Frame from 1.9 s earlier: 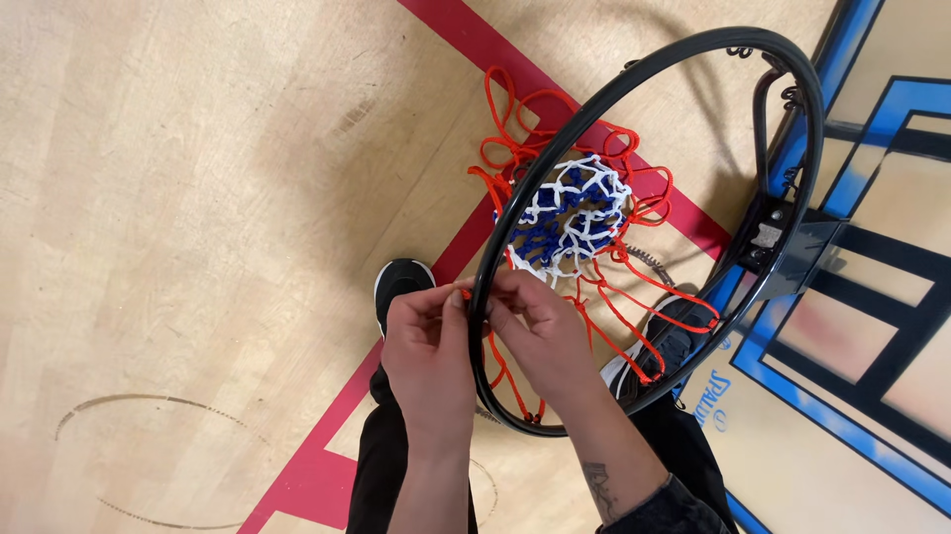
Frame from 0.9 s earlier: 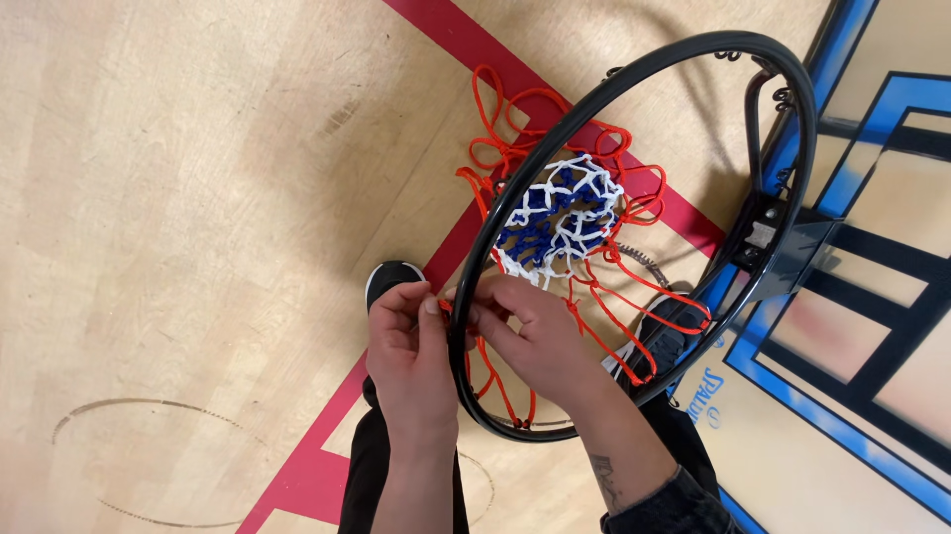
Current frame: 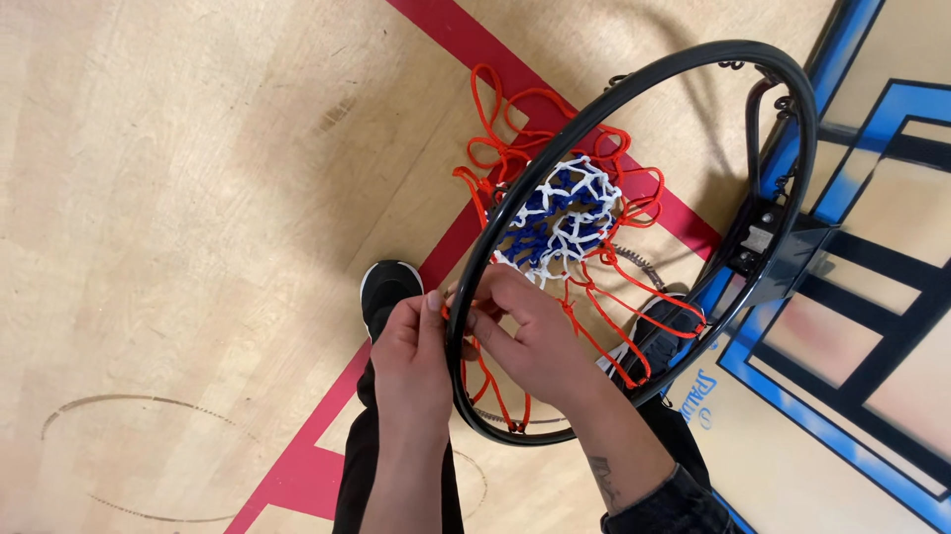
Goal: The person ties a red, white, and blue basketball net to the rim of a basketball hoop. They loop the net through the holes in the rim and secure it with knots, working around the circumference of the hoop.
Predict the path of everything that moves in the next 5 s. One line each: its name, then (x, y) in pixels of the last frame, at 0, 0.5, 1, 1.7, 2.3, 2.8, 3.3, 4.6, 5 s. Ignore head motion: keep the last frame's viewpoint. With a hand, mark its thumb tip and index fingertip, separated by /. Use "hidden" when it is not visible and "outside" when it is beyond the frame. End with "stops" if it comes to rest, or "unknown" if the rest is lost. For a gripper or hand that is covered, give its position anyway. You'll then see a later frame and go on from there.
red, white and blue basketball net: (559, 224) (560, 223) (564, 223) (567, 229) (562, 238) (568, 243) (565, 243) stops
left hand: (433, 296)/(455, 309) (427, 289)/(449, 329) (423, 289)/(448, 326) (418, 296)/(454, 324) (426, 310)/(458, 327) (423, 310)/(462, 334) (413, 311)/(464, 337) (443, 322)/(461, 326) (436, 315)/(450, 319)
right hand: (464, 310)/(447, 305) (466, 308)/(445, 303) (473, 324)/(466, 321) (476, 339)/(495, 347) (476, 346)/(478, 341) (473, 348)/(483, 349) (477, 356)/(481, 361) (475, 333)/(475, 330) (472, 341)/(471, 332)

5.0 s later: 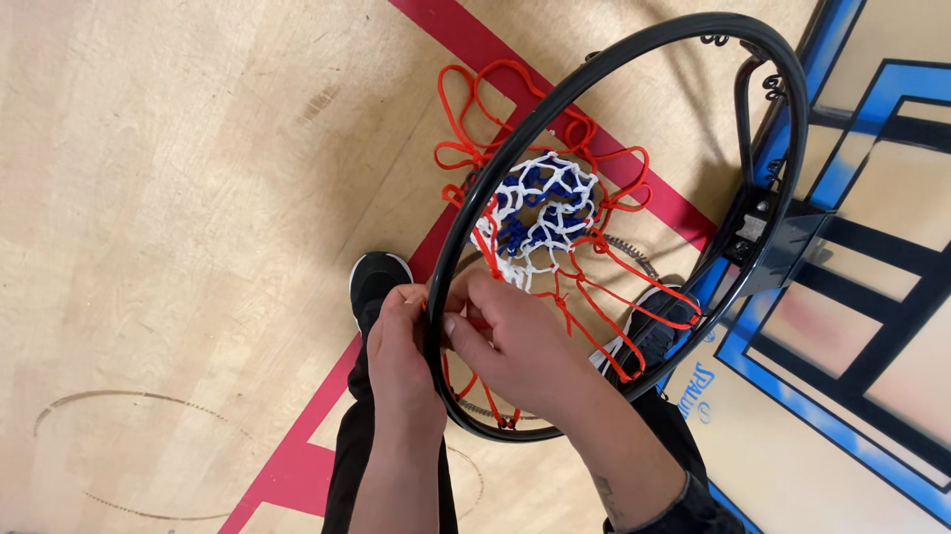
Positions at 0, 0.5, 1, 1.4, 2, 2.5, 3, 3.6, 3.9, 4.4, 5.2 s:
red, white and blue basketball net: (536, 220) (543, 224) (563, 233) (546, 233) (533, 226) (538, 221) (534, 219) (532, 212) (522, 217) (530, 218) (550, 217)
left hand: (412, 302)/(426, 306) (414, 314)/(424, 308) (408, 321)/(430, 309) (406, 317)/(433, 297) (410, 304)/(445, 285) (398, 285)/(455, 284) (415, 280)/(438, 255) (416, 280)/(454, 255) (419, 283)/(454, 259) (454, 283)/(444, 235) (465, 274)/(434, 211)
right hand: (442, 325)/(443, 317) (450, 335)/(461, 348) (500, 333)/(504, 354) (468, 324)/(456, 323) (439, 253)/(430, 228) (490, 208)/(483, 203) (490, 218)/(482, 225) (436, 205)/(456, 164) (479, 219)/(485, 202) (563, 172)/(563, 136) (582, 216)/(572, 229)

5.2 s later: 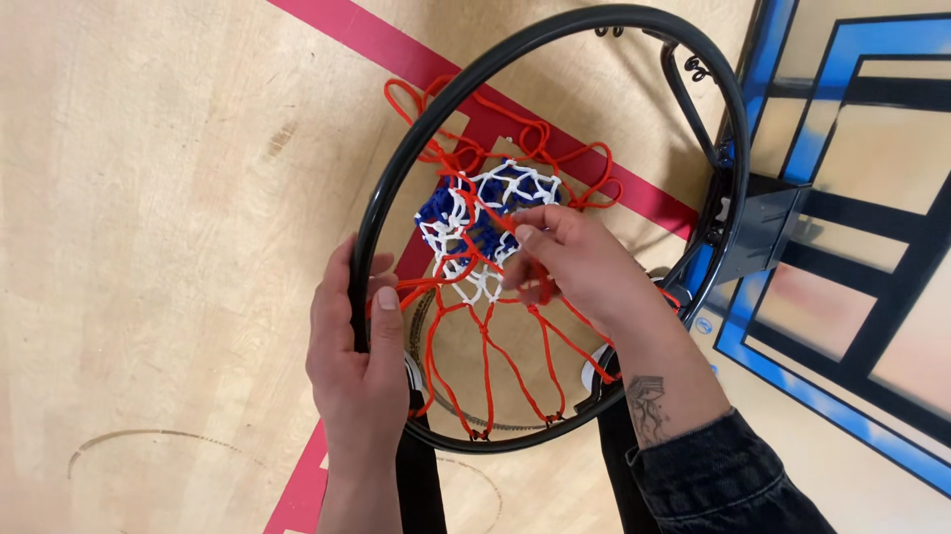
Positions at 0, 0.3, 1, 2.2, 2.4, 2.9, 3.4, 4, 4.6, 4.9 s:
red, white and blue basketball net: (489, 228) (484, 227) (477, 220) (474, 196) (472, 197) (468, 200) (463, 191) (453, 186) stops
left hand: (383, 296)/(349, 238) (380, 293)/(352, 237) (391, 274)/(357, 223) (355, 248)/(363, 207) (354, 245)/(368, 207) (353, 245)/(370, 210) (356, 238)/(371, 206) (347, 231)/(368, 214) (351, 234)/(374, 216) (348, 234)/(375, 217)
right hand: (520, 224)/(512, 237) (505, 250)/(489, 245) (488, 205)/(479, 201) (400, 241)/(397, 220) (403, 254)/(397, 224) (404, 265)/(399, 223) (412, 252)/(400, 225) (408, 270)/(408, 232) (417, 268)/(420, 227) (413, 272)/(413, 232)

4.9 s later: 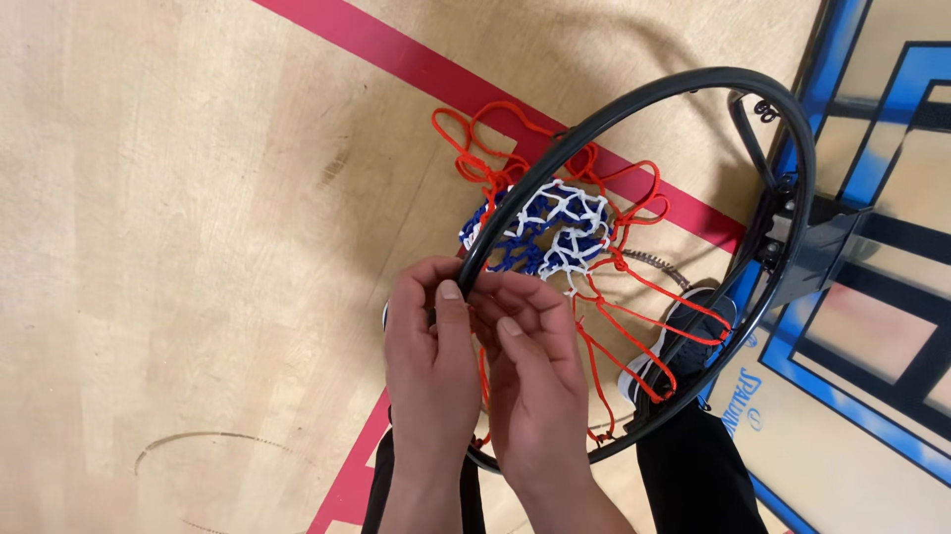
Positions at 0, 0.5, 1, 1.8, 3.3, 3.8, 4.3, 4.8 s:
red, white and blue basketball net: (545, 237) (542, 236) (544, 234) (547, 233) (661, 300) (819, 346) (914, 373) (850, 357)
left hand: (441, 290)/(462, 270) (440, 290)/(459, 267) (436, 289)/(449, 264) (437, 285)/(448, 259) (469, 305)/(421, 251) (465, 321)/(406, 256) (525, 339)/(452, 262) (527, 351)/(449, 263)
right hand: (504, 327)/(501, 286) (499, 307)/(499, 271) (477, 303)/(492, 267) (468, 307)/(482, 273) (628, 397)/(628, 358) (772, 438)/(774, 405) outside outside

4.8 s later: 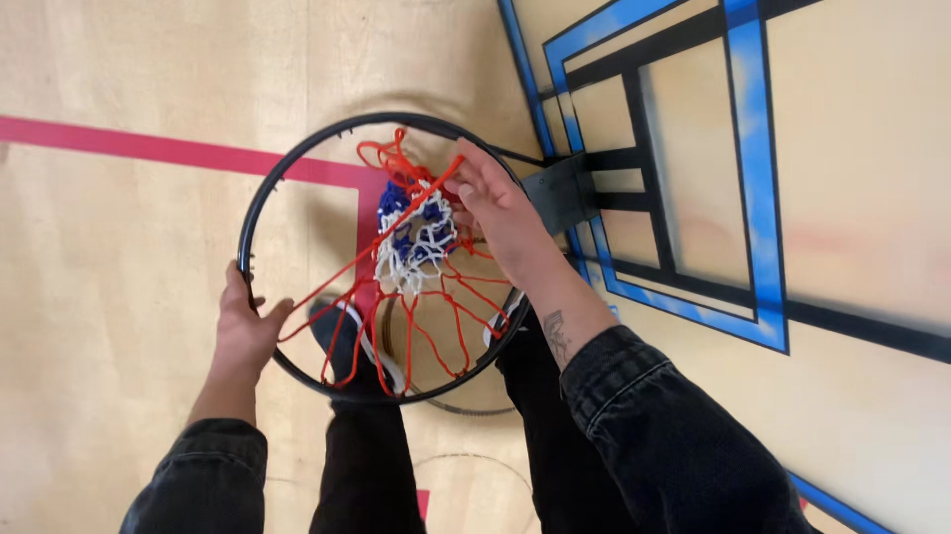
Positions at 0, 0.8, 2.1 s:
red, white and blue basketball net: (415, 243) (346, 249) (361, 236)
left hand: (297, 304)/(237, 266) (246, 300)/(239, 276) (230, 307)/(289, 303)
right hand: (469, 191)/(465, 145) (341, 275)/(346, 244) (351, 251)/(345, 256)

